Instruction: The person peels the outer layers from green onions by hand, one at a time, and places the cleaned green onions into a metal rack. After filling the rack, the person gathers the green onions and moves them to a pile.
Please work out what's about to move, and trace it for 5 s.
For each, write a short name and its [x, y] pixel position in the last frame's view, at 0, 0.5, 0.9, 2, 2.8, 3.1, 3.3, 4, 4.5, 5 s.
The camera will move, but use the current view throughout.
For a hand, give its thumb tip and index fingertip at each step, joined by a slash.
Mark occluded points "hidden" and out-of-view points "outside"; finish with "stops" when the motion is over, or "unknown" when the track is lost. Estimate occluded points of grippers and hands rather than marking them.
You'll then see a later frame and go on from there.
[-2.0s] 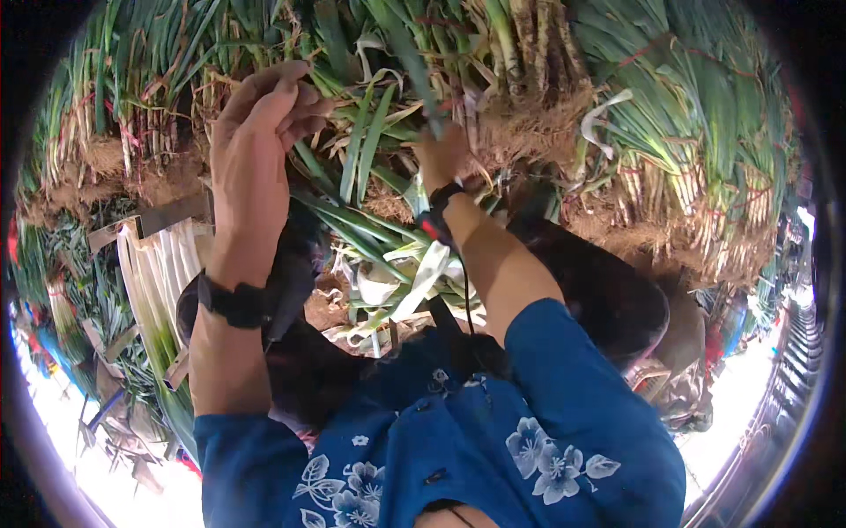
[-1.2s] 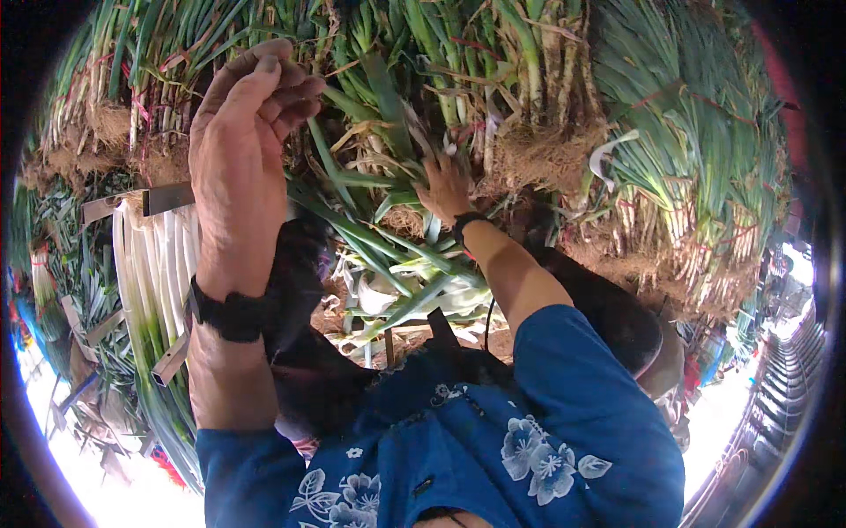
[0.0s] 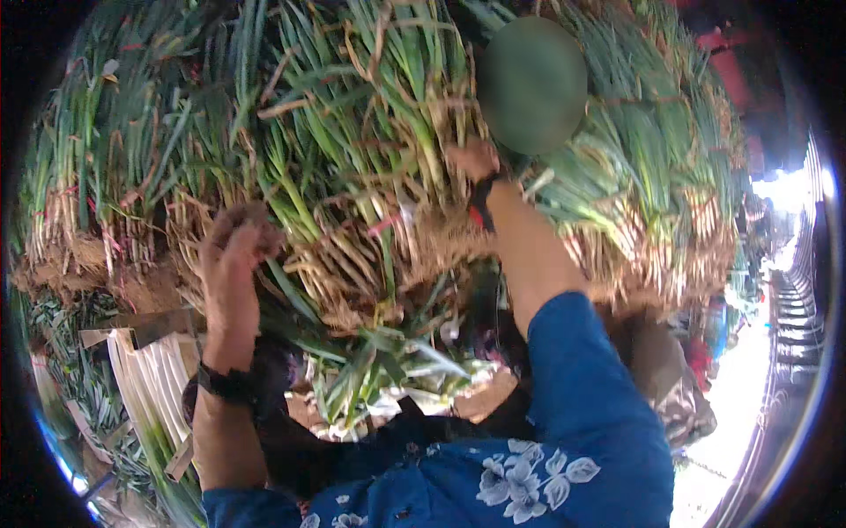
slender green onion: [456, 121] [470, 125] [412, 245] [418, 221] [350, 297] [346, 275] [345, 292] [267, 266] [140, 392] [351, 356]
left hand: [249, 218]/[260, 208] [275, 228]/[288, 219] [360, 251]/[365, 234] [363, 405]/[363, 380] [349, 292]/[358, 274] [367, 314]/[378, 293] [354, 315]/[350, 286] [286, 306]/[302, 268] [89, 376]/[103, 336] [330, 343]/[344, 291]
right hand: [453, 146]/[466, 146] [470, 181]/[465, 181] [417, 349]/[410, 333] [440, 278]/[430, 277] [375, 314]/[363, 295] [417, 276]/[412, 263] [376, 320]/[364, 284] [392, 306]/[372, 280] [465, 337]/[469, 329] [412, 373]/[392, 336]

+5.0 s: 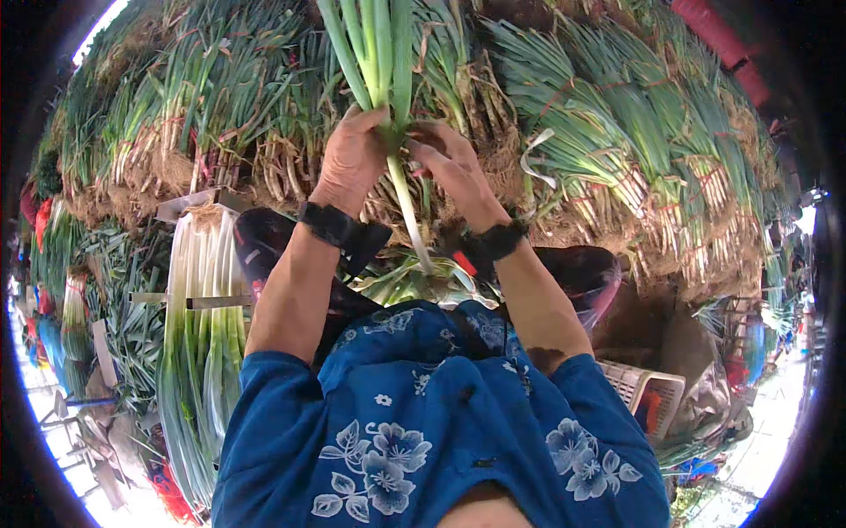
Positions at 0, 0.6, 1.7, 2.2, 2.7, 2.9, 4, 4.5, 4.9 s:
slender green onion: [389, 132] [410, 142] [279, 131] [351, 139] [358, 153] [355, 150] [246, 157] [260, 146] [234, 143]
left hand: [381, 106]/[393, 92] [416, 127]/[408, 107] [249, 107]/[263, 100] [332, 107]/[341, 101] [346, 124]/[351, 120] [346, 127]/[351, 123] [224, 132]/[221, 133] [245, 149]/[243, 133] [204, 126]/[209, 130]
right hand: [422, 146]/[414, 137] [416, 154]/[405, 142] [475, 243]/[479, 237] [377, 175]/[378, 161] [379, 195]/[381, 183] [380, 199]/[382, 185] [489, 179]/[470, 165] [465, 255]/[437, 245] [607, 229]/[596, 215]

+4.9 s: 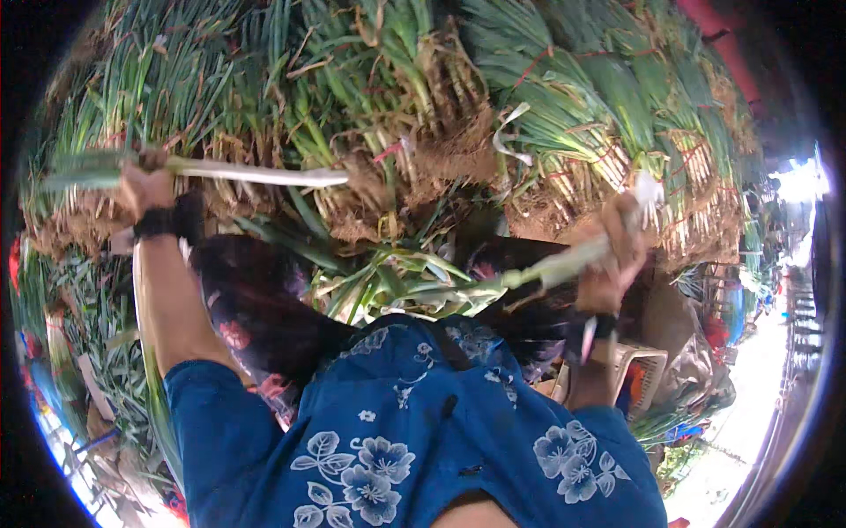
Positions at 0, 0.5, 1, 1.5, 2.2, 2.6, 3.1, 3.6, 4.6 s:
slender green onion: [165, 165] [201, 150] [194, 164] [224, 139] [229, 138] [251, 133] [354, 114] [318, 111] [196, 144]
thick green onion: hidden hidden [415, 54] [417, 51] [414, 25] [394, 50] [361, 79] [341, 95] [190, 115]
left hand: [131, 154]/[136, 158] [162, 125]/[173, 123] [156, 143]/[168, 135] [210, 103]/[212, 104] [219, 102]/[220, 111] [249, 93]/[258, 98] [369, 86]/[375, 89] [349, 75]/[353, 65] [176, 113]/[176, 111]
right hand: [598, 239]/[584, 221] [362, 200]/[366, 183] [397, 236]/[392, 223] [442, 116]/[446, 114] [466, 87]/[449, 87] [435, 161]/[432, 162] [454, 257]/[451, 242] [407, 133]/[404, 120] [554, 177]/[554, 167]

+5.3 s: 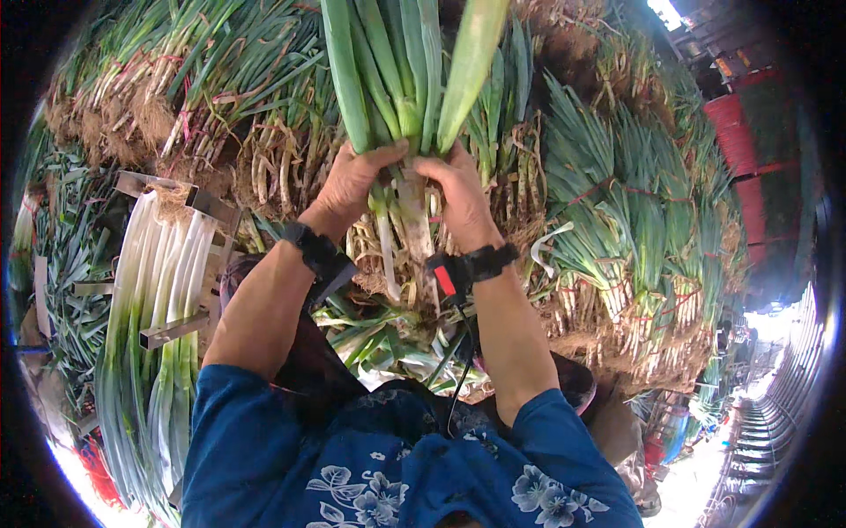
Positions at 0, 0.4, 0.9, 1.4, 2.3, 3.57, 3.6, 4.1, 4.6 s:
slender green onion: [370, 165] [362, 163] [293, 147] [340, 158] [352, 156] [252, 168] [251, 167] [249, 164] [236, 166]
thick green onion: [410, 152] [393, 154] [311, 120] [373, 150] [391, 156] [250, 141] [240, 153] [245, 131] [236, 145]
yellow-green outer onion leaves: [469, 66] [472, 104] [499, 240] [377, 302] stops
long green outer onion leaf: hidden hidden hidden hidden hidden [377, 326] [371, 335] [467, 328] hidden
left hand: [404, 143]/[405, 134] [391, 145]/[396, 133] [300, 101]/[298, 95] [362, 119]/[357, 114] [386, 130]/[386, 118] [229, 117]/[231, 119] [221, 129]/[217, 126] [229, 142]/[226, 104] [213, 144]/[214, 105]
right hand: [419, 161]/[417, 135] [412, 175]/[420, 149] [468, 306]/[474, 290] [379, 202]/[402, 172] [410, 190]/[402, 162] [452, 348]/[459, 351] [461, 367]/[465, 371] [487, 329]/[496, 301] [409, 296]/[417, 266]

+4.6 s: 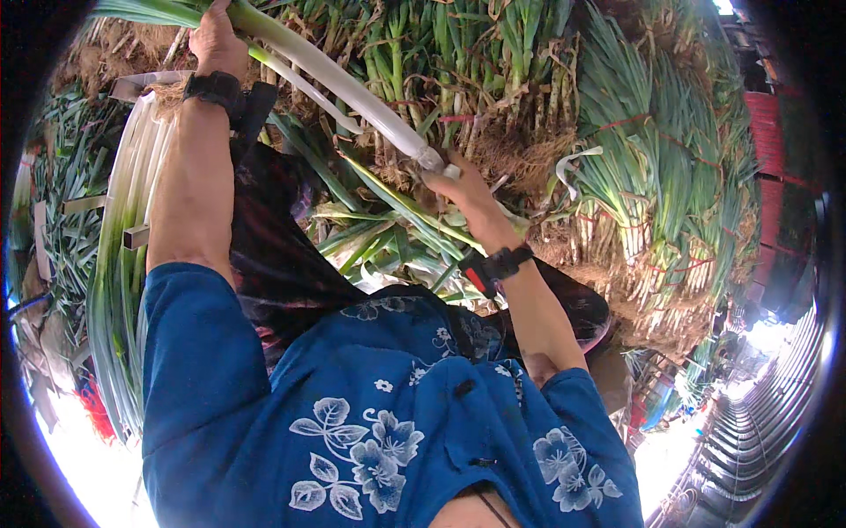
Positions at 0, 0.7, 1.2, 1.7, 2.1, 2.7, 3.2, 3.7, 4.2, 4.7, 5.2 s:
slender green onion: [249, 50] [252, 46] [346, 29] [119, 77] [113, 234] hidden hidden hidden hidden hidden hidden
thick green onion: [251, 21] [255, 24] [370, 6] [489, 17] [571, 43] [412, 50] outside outside [476, 31] [514, 22] [531, 26]
left hand: [225, 30]/outside [249, 29]/[233, 16] outside [71, 86]/[88, 69] [75, 268]/[77, 246] [88, 201]/[101, 184] outside outside outside outside [521, 20]/[550, 12]
right hand: [429, 184]/[441, 157] [622, 299]/[606, 269] [469, 104]/[491, 71] [513, 138]/[509, 130] [568, 159]/[560, 165] [483, 186]/[466, 187] [447, 147]/[434, 127] [486, 150]/[474, 132] [473, 193]/[475, 161] [463, 182]/[477, 153] [477, 166]/[496, 150]

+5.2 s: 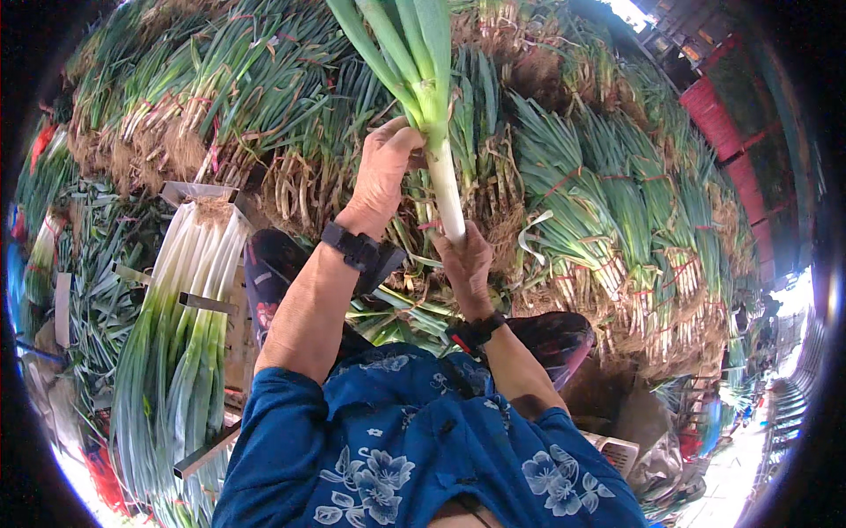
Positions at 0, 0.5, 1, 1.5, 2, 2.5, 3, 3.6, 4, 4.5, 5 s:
thick green onion: [435, 135] [422, 140] [430, 121] [433, 110] [411, 103] [376, 144] [259, 126] [253, 126] [319, 146] [223, 190] [112, 296]
green onion leaf with white sheath: hidden hidden [382, 114] [413, 183] [427, 193] [440, 202] [452, 211] [443, 291] [408, 297] stops
left hand: [420, 135]/[437, 123] [404, 140]/[418, 130] [409, 132]/[419, 131] [422, 187]/[430, 198] [406, 109]/[419, 134] [398, 137]/[397, 159] [260, 101]/[268, 118] [275, 118]/[277, 118] [339, 150]/[340, 136] [242, 211]/[246, 169] [108, 317]/[100, 297]
right hand: [434, 237]/[444, 224] [429, 246]/[434, 234] [433, 231]/[429, 226] [456, 216]/[430, 233] [445, 200]/[416, 219] [461, 205]/[440, 196] [475, 202]/[468, 197] [447, 321]/[448, 307] [423, 213]/[430, 183] [365, 217]/[369, 189] [329, 127]/[332, 129]

